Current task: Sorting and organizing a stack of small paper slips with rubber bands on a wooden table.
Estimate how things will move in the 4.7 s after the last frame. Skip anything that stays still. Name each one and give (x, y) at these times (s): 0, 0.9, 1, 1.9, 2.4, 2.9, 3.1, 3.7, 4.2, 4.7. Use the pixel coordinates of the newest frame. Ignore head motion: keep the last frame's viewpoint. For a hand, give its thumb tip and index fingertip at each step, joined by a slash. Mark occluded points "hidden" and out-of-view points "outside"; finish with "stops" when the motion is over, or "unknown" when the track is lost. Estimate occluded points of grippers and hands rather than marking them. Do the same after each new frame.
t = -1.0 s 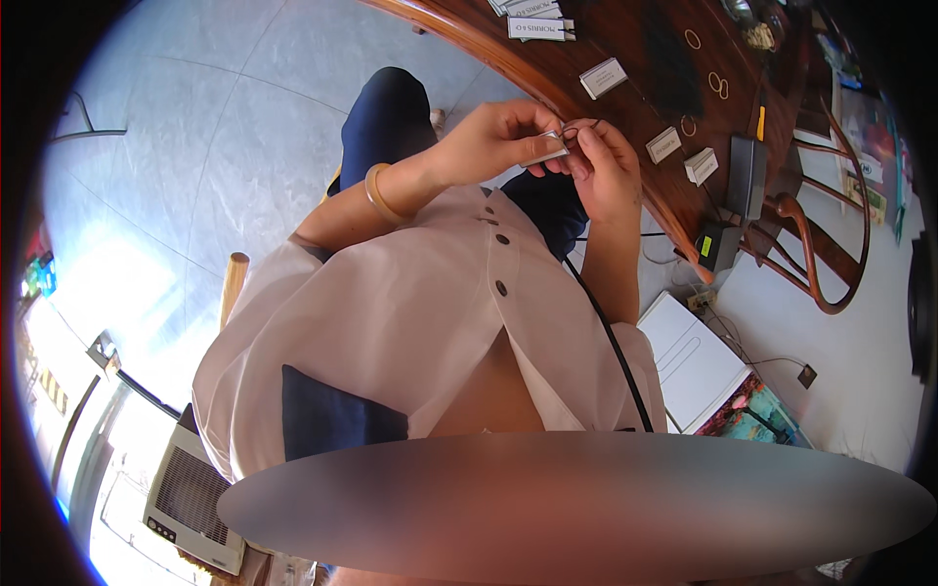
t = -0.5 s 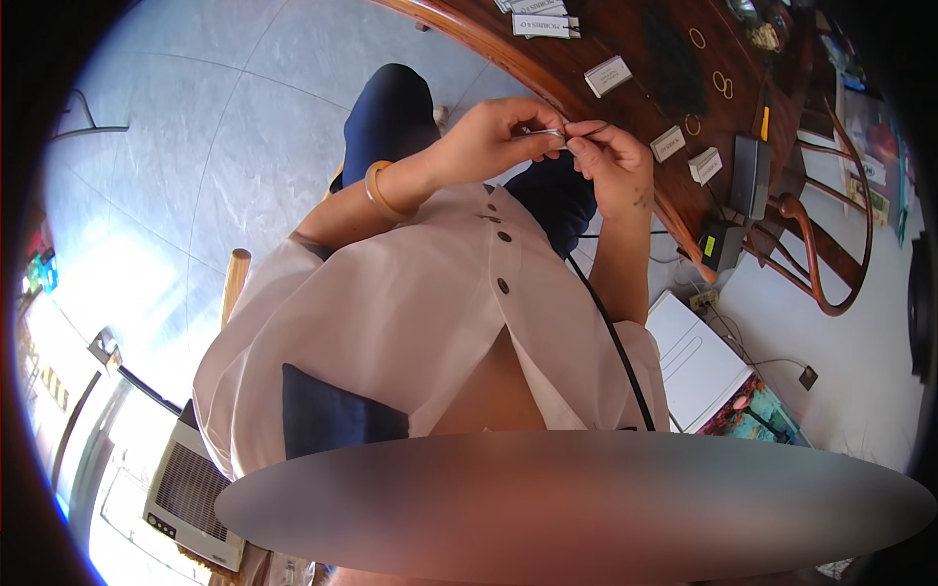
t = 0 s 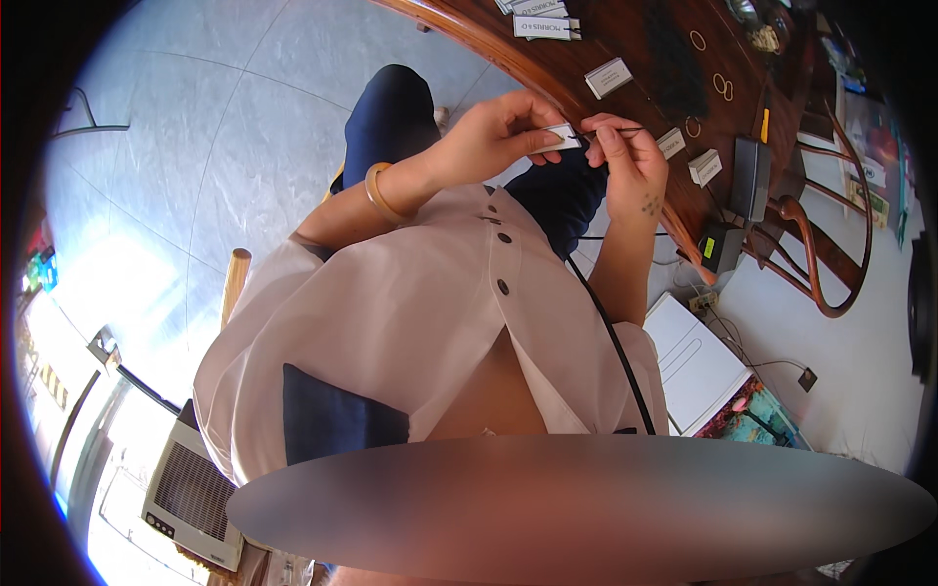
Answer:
white printed paper tag: (557, 139) (555, 136) (549, 140) (542, 160) (542, 148) hidden hidden hidden (542, 163) (544, 153)
thin black string loop: (604, 132) (604, 136) (604, 136) (564, 147) (561, 132) (575, 134) (584, 137) (587, 141) (586, 116) (576, 135)
left hand: (553, 141)/(557, 128) (550, 136)/(556, 126) (548, 141)/(556, 125) (557, 139)/(564, 143) (550, 132)/(558, 133) (551, 131)/(569, 130) (554, 141)/(571, 141) (554, 145)/(567, 141) (561, 140)/(575, 143) (558, 142)/(567, 146)
right hand: (603, 127)/(595, 122) (596, 135)/(592, 130) (592, 133)/(589, 128) (566, 156)/(575, 146) (554, 145)/(573, 133) (592, 133)/(603, 127) (609, 137)/(617, 129) (633, 132)/(633, 124) (619, 121)/(605, 109) (592, 128)/(587, 126)

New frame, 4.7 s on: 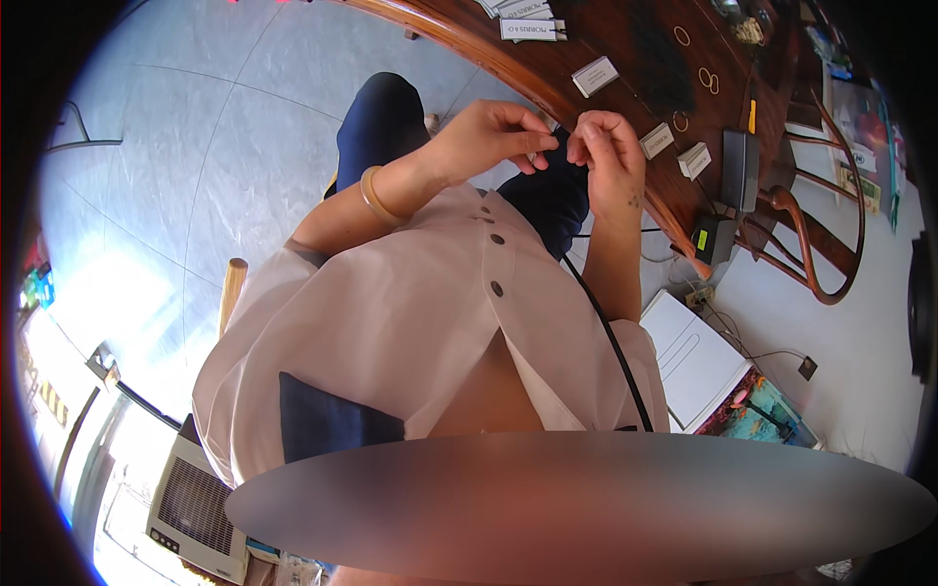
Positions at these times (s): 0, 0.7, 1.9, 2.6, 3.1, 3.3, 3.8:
white printed paper tag: (533, 151) (530, 120) (566, 46) stops
thin black string loop: (564, 132) (562, 115) (590, 42) stops
white paper slip with punched hole: hidden hidden (588, 91) (548, 94) (549, 81) (546, 100) (547, 97)
small white printed paper slip: (696, 161) (696, 161) (696, 161) (696, 161) (696, 161) (680, 156) (633, 142)
left hand: (547, 142)/(556, 146) (530, 117)/(533, 121) (589, 91)/(592, 87) (539, 98)/(544, 92) (545, 78)/(553, 74) (548, 97)/(556, 95) (557, 113)/(558, 94)
right hand: (581, 127)/(575, 125) (565, 119)/(572, 114) (562, 111)/(609, 79) (582, 96)/(610, 75) (642, 155)/(679, 139) (641, 155)/(678, 136) (614, 160)/(658, 135)

